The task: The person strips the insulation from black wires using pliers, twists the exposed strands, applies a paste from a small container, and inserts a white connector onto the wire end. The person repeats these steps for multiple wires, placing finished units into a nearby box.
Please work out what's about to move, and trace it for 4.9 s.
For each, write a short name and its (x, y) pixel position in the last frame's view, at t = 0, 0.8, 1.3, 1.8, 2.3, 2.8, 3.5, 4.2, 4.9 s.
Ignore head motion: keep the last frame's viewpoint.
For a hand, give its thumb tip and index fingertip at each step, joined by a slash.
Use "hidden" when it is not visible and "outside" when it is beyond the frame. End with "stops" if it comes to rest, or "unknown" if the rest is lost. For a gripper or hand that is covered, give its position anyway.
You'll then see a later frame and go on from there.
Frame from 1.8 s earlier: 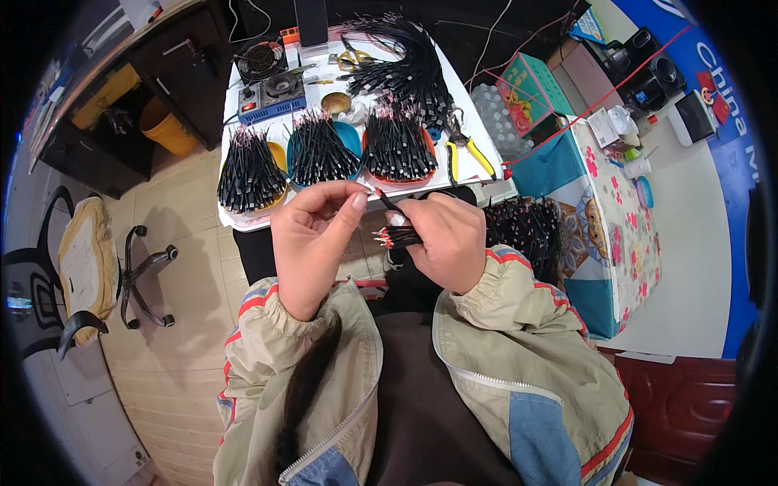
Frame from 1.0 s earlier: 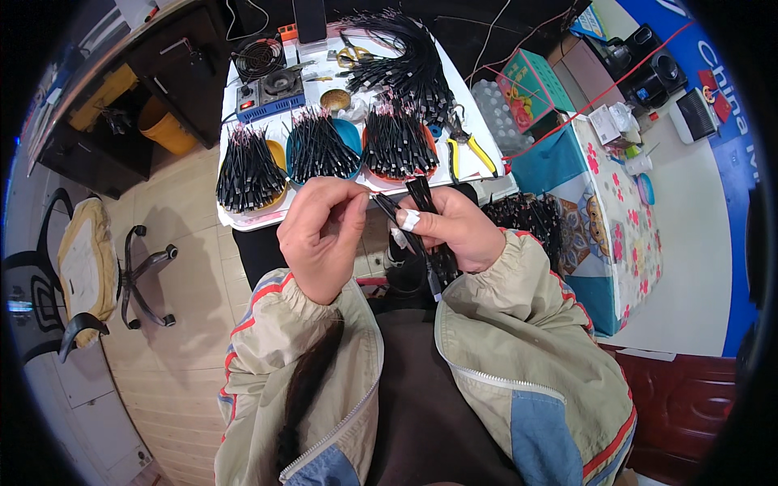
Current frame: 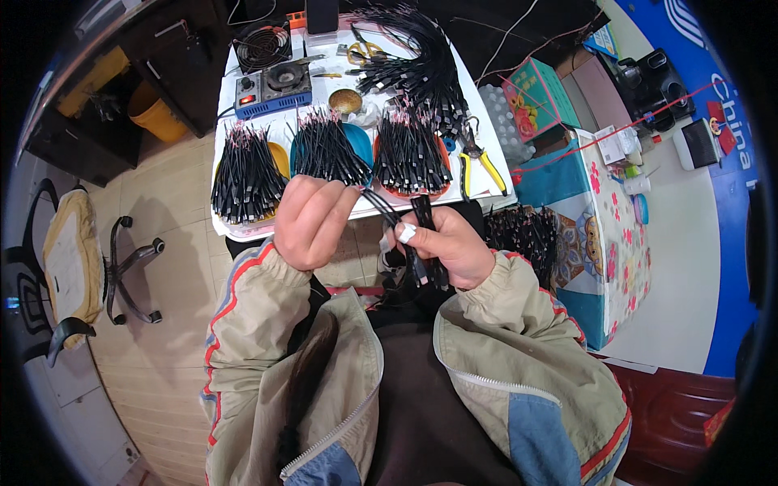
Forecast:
bundle of black cables: (421, 241) (382, 105) (383, 110) (343, 68) (319, 79) (314, 80) (383, 57) (467, 272) (426, 229)
left hand: (343, 214)/(351, 185) (371, 202)/(376, 175) (373, 208)/(378, 182) (373, 208)/(376, 183) (372, 212)/(373, 185) (370, 212)/(371, 185) (346, 175)/(351, 156) (377, 241)/(417, 226) (422, 227)/(423, 215)
right hand: (400, 230)/(394, 242) (401, 105)/(404, 104) (402, 109)/(405, 107) (342, 77)/(352, 76) (329, 82)/(337, 79) (333, 80)/(337, 78) (349, 63)/(358, 74) (445, 260)/(421, 266) (431, 236)/(425, 199)

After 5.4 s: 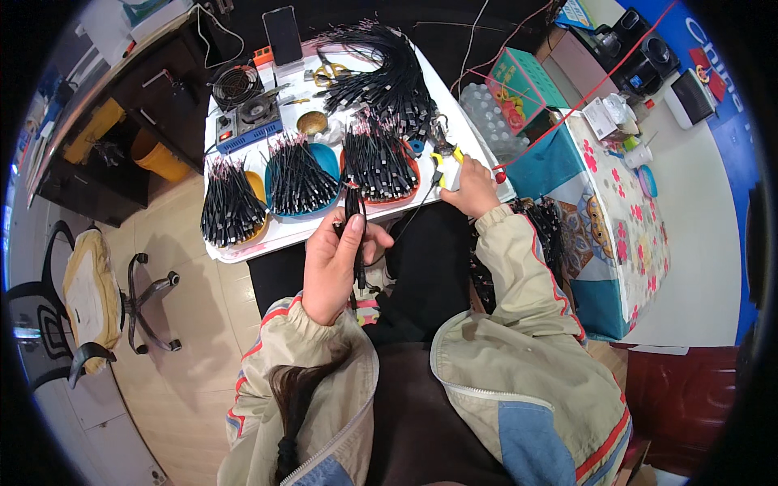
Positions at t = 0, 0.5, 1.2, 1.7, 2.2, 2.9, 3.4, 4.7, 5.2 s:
bundle of black cables: (355, 231) (336, 240) (370, 257) (359, 266) (360, 279) (358, 277) (355, 274) (361, 279) (354, 255)
yellow-handled wire stripper pliers: (445, 152) (486, 167) (429, 214) (410, 250) (404, 260) (402, 260) (403, 254) (397, 260) (420, 231)
left hand: (359, 217)/(371, 218) (345, 241)/(352, 222) (374, 262)/(375, 242) (369, 264)/(359, 244) (377, 273)/(376, 261) (375, 270)/(376, 261) (371, 268)/(369, 251) (369, 261)/(359, 247) (356, 249)/(358, 226)
right hand: (443, 194)/(469, 155) (477, 183)/(485, 171) (386, 264)/(392, 235) (405, 293)/(393, 261) (401, 304)/(392, 265) (403, 303)/(397, 269) (398, 300)/(388, 265) (392, 302)/(390, 275) (396, 280)/(394, 247)

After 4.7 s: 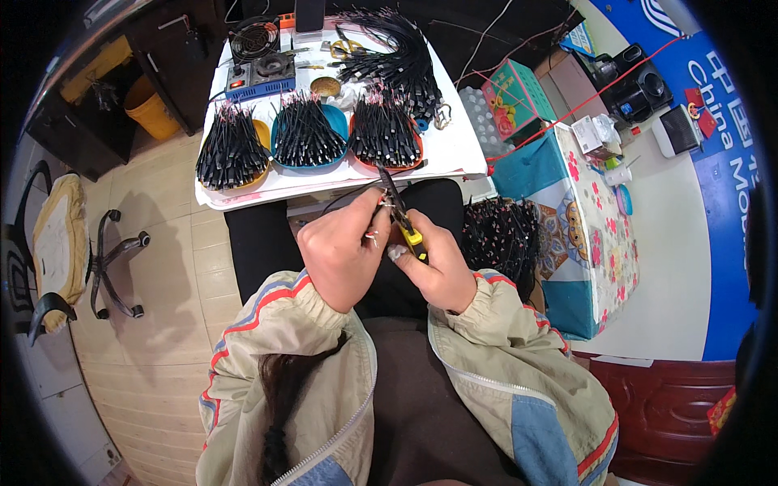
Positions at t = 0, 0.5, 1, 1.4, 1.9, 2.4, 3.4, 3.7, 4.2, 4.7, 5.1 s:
bundle of black cables: (373, 224) (369, 200) (361, 220) (363, 223) (364, 228) (366, 228) (381, 209) (388, 209) (392, 210) (398, 216) (386, 214)
yellow-handled wire stripper pliers: (402, 217) (435, 186) (399, 209) (401, 210) (404, 209) (404, 207) (421, 208) (442, 192) (428, 206) (430, 218) (456, 189)
left hand: (383, 208)/(378, 190) (374, 192)/(376, 173) (370, 204)/(370, 181) (373, 206)/(374, 185) (379, 212)/(382, 193) (381, 211)/(381, 207) (380, 224)/(375, 181) (396, 218)/(386, 175) (388, 222)/(380, 160) (398, 230)/(400, 178) (392, 214)/(391, 202)
right hand: (396, 257)/(396, 230) (409, 227)/(410, 196) (404, 239)/(422, 186) (402, 243)/(419, 189) (417, 238)/(430, 184) (415, 235)/(431, 186) (402, 228)/(401, 204) (410, 213)/(411, 200) (403, 228)/(408, 202) (418, 238)/(418, 208) (428, 229)/(414, 210)

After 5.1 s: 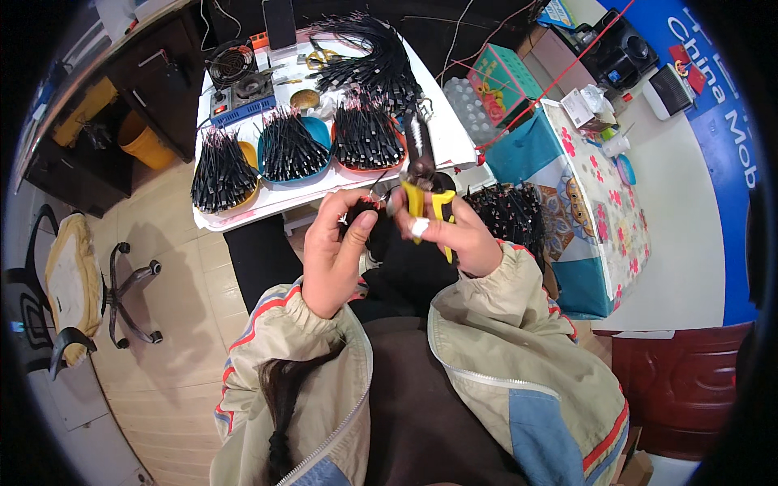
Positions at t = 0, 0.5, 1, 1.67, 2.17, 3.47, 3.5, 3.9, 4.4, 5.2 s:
bundle of black cables: (367, 216) (360, 220) (360, 224) (360, 221) (363, 227) (365, 224) (368, 225) (376, 225) (639, 240) (520, 241)
yellow-handled wire stripper pliers: (425, 182) (399, 225) (397, 226) (402, 227) (402, 233) (445, 131) stops
left hand: (372, 215)/(371, 203) (369, 216)/(361, 208) (368, 223)/(362, 213) (370, 221)/(365, 211) (370, 226)/(366, 215) (366, 203)/(380, 200) (365, 202)/(379, 200) (381, 187)/(383, 180) (429, 199)/(427, 180) (425, 249)/(430, 250)
right hand: (409, 225)/(394, 209) (401, 271)/(388, 241) (401, 271)/(391, 236) (408, 269)/(404, 259) (410, 272)/(399, 248) (438, 140)/(475, 125) (436, 139)/(473, 122) (362, 257)/(352, 238) (626, 251)/(615, 246) (515, 245)/(523, 243)

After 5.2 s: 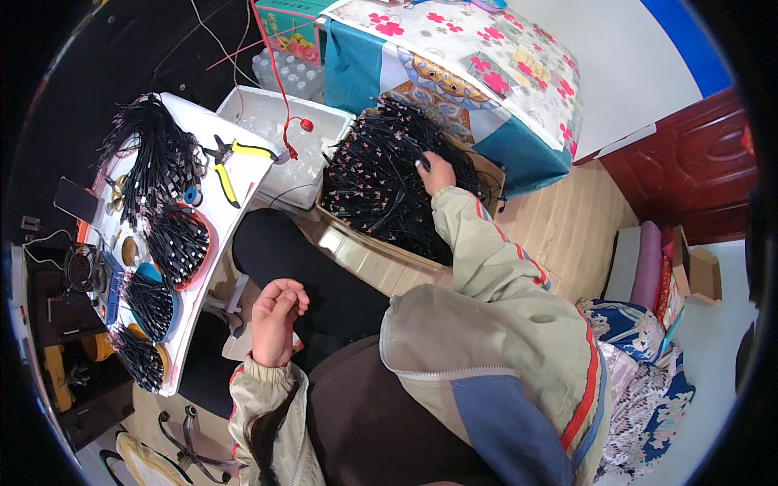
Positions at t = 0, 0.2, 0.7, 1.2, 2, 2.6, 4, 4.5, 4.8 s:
bundle of black cables: (419, 156) (425, 125) hidden hidden hidden hidden hidden hidden hidden
left hand: (293, 292)/(299, 288) (293, 288)/(298, 284) (287, 287)/(294, 282) (287, 293)/(294, 289) (292, 290)/(298, 286) (291, 291)/(296, 286) (193, 344)/(194, 337) (247, 329)/(251, 321) (254, 326)/(259, 315)
right hand: (417, 164)/(423, 155) (428, 134)/(433, 124) (409, 160)/(403, 153) (396, 222)/(396, 209) (431, 182)/(424, 182) (447, 145)/(444, 156) (208, 160)/(205, 154) (162, 223)/(159, 222) (123, 178)/(118, 177)

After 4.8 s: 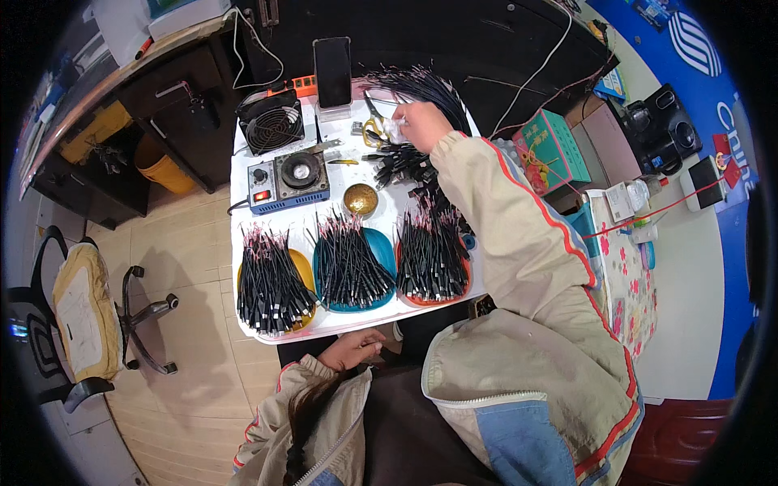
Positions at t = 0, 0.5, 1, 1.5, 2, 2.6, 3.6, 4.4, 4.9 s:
single short black wire: hidden hidden hidden hidden hidden hidden (243, 288) (363, 358) (305, 358)
left hand: (380, 347)/(386, 341) (372, 341)/(377, 333) (372, 343)/(379, 338) (302, 314)/(310, 304) (313, 373)/(322, 382) (261, 251)/(245, 257) (230, 278)/(233, 267) (358, 364)/(365, 353) (309, 364)/(308, 352)
right hand: (402, 130)/(395, 122) (407, 102)/(402, 105) (505, 202)/(500, 205) (405, 292)/(401, 292) (404, 349)/(410, 363) (402, 334)/(403, 346) (398, 340)/(399, 343) (379, 349)/(372, 348) (311, 302)/(304, 295)

